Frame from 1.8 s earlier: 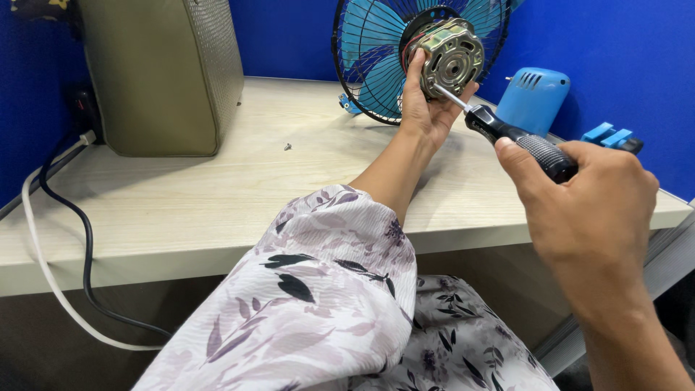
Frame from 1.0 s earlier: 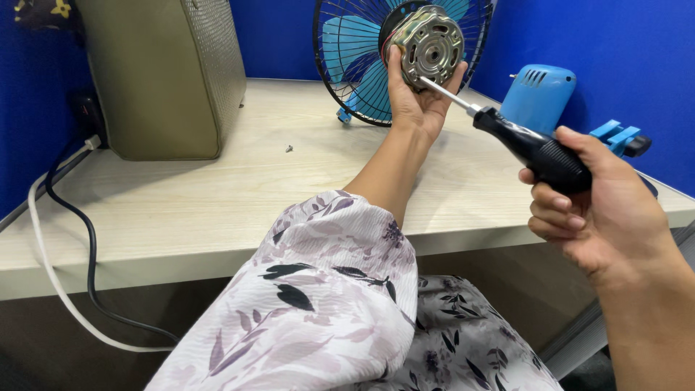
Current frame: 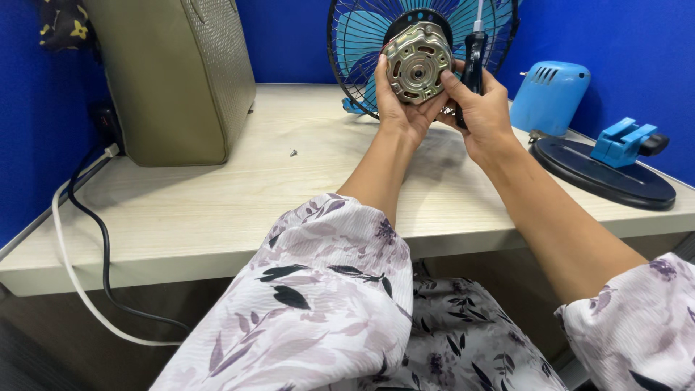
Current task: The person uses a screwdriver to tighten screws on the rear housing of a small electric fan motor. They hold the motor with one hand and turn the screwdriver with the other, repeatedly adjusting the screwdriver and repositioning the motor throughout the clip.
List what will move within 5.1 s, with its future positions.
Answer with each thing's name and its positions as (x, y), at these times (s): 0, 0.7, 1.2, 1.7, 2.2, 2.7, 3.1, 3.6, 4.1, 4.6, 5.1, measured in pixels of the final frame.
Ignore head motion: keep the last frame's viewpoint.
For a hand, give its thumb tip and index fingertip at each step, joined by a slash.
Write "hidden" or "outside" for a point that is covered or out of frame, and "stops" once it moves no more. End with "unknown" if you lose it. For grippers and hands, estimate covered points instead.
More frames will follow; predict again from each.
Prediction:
small blue-bladed fan with exposed metal motor: (418, 56) (431, 64) (423, 91) (420, 120) (417, 110) (427, 81) (428, 75) (427, 64) (432, 62) (429, 65) (436, 62)
black-handled screwdriver: (476, 52) (488, 51) (471, 80) (454, 111) (450, 101) (473, 65) (478, 59) (491, 52) (497, 59) (494, 60) (507, 59)
left hand: (376, 58)/(421, 62) (381, 100)/(372, 119) (304, 171)/(307, 167) (319, 183)/(323, 186) (384, 142)/(392, 143) (394, 102)/(417, 105) (382, 76)/(388, 82) (380, 56)/(380, 66) (376, 64)/(378, 74) (394, 101)/(405, 93) (396, 67)/(414, 64)
right hand: (446, 73)/(448, 66) (455, 76)/(463, 73) (443, 106)/(452, 102) (433, 142)/(448, 134) (429, 131)/(446, 121) (443, 95)/(458, 90) (443, 88)/(459, 85) (458, 79)/(464, 80) (467, 73)/(467, 74) (465, 74)/(464, 75) (477, 70)/(474, 73)

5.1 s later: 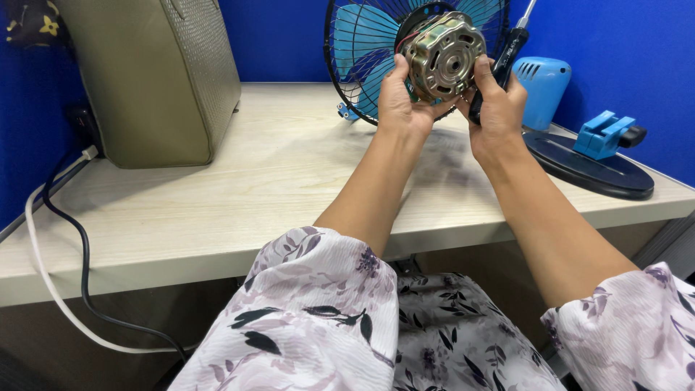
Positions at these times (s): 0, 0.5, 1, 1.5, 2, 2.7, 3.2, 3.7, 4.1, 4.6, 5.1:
small blue-bladed fan with exposed metal motor: (438, 49) (440, 51) (446, 52) (440, 52) (441, 49) (439, 43) (435, 44) (436, 45) (444, 37) (459, 32) (459, 26)
black-handled screwdriver: (513, 46) (510, 47) (517, 48) (512, 43) (511, 45) (502, 23) (479, 26) (487, 28) (562, 58) (515, 29) (533, 34)
small metal screw: hidden hidden hidden (413, 53) (437, 48) hidden hidden hidden hidden hidden hidden
left hand: (396, 54)/(415, 51) (400, 38)/(411, 41) (425, 41)/(432, 37) (404, 48)/(415, 86) (424, 46)/(438, 50) (439, 45)/(454, 46) (440, 44)/(458, 48) (446, 50)/(455, 53) (409, 28)/(438, 18) (415, 13)/(415, 39) (431, 4)/(429, 10)
right hand: (481, 57)/(478, 61) (479, 59)/(476, 62) (485, 57)/(481, 62) (480, 57)/(478, 61) (479, 56)/(478, 61) (465, 50)/(478, 49) (445, 54)/(454, 52) (456, 50)/(460, 55) (511, 78)/(514, 79) outside/(520, 0) unknown

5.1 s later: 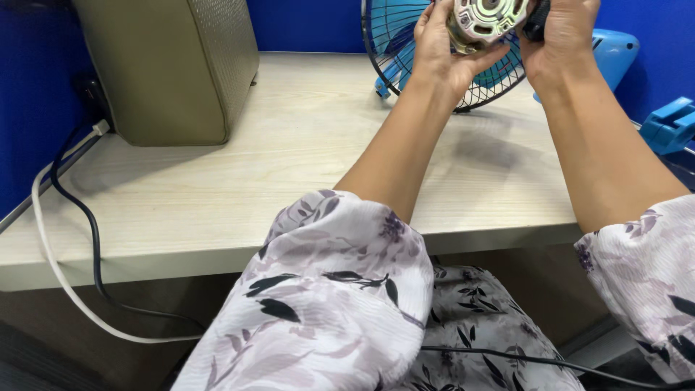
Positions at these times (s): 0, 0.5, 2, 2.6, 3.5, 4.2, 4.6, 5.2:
small blue-bladed fan with exposed metal motor: (476, 16) (466, 44) stops
black-handled screwdriver: (553, 22) (574, 26) (578, 35) (567, 35) (528, 54) (552, 34) stops
left hand: outside/(445, 2) (432, 31)/(428, 32) (450, 20)/(433, 23) (452, 20)/(429, 21) (457, 25)/(430, 20) (457, 26)/(428, 22) (453, 23)/(433, 20) (454, 19)/(433, 19)

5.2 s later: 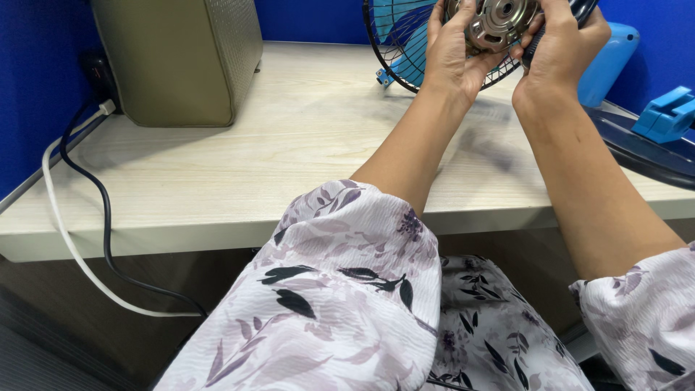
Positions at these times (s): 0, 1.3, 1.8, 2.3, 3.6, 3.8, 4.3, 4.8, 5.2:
black-handled screwdriver: (580, 10) (573, 3) (563, 0) outside (660, 48) (646, 49) (661, 15) outside (651, 19)
left hand: outside outside outside outside outside outside/(445, 0) (469, 1)/(444, 2) (465, 8)/(440, 5) (462, 11)/(439, 7)
right hand: outside/(549, 11) outside outside outside (692, 78)/(692, 76) outside/(688, 63) outside outside (671, 43)/outside

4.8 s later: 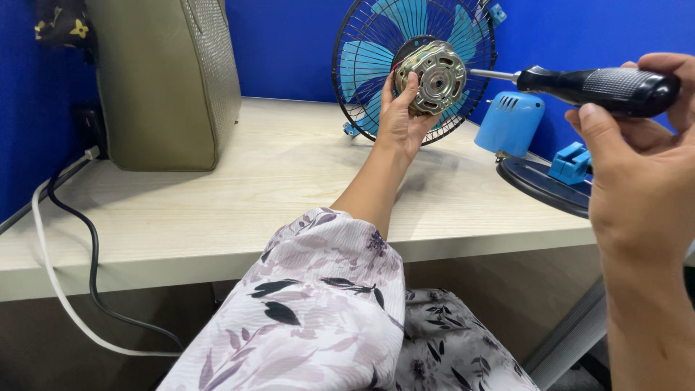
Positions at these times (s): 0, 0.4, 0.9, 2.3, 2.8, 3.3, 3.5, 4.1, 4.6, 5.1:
black-handled screwdriver: (570, 85) (538, 98) (532, 98) (523, 113) (537, 102) (537, 100) (536, 103) (538, 101) (543, 105) (531, 102)
right hand: (591, 115)/(639, 82) (554, 115)/(604, 94) (549, 118)/(593, 96) (532, 131)/(565, 94) (568, 94)/(591, 79) (552, 116)/(599, 94) (564, 106)/(592, 110) (556, 118)/(598, 97) (584, 94)/(596, 104) (549, 113)/(553, 136)

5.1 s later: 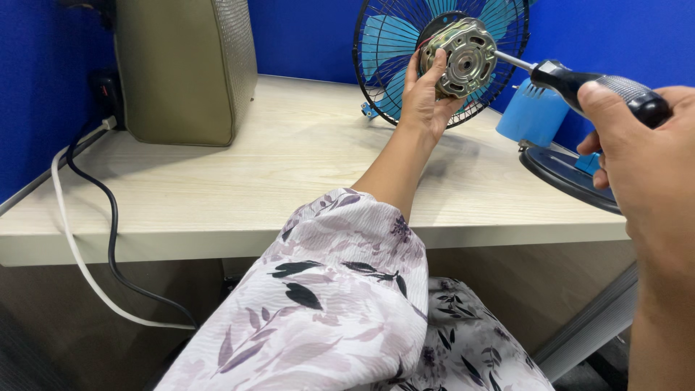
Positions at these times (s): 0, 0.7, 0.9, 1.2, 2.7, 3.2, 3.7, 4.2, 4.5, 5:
black-handled screwdriver: (571, 85) (573, 84) (578, 90) (585, 79) (575, 94) (582, 90) (584, 89) (587, 91) (581, 82) (595, 82)
right hand: (591, 96)/(591, 122) (594, 90)/(618, 103) (615, 83)/(629, 106) (600, 94)/(651, 76) (617, 95)/(635, 108) (619, 90)/(623, 115) (594, 123)/(640, 94) (632, 93)/(641, 96) (602, 108)/(637, 90) (662, 93)/(635, 106)

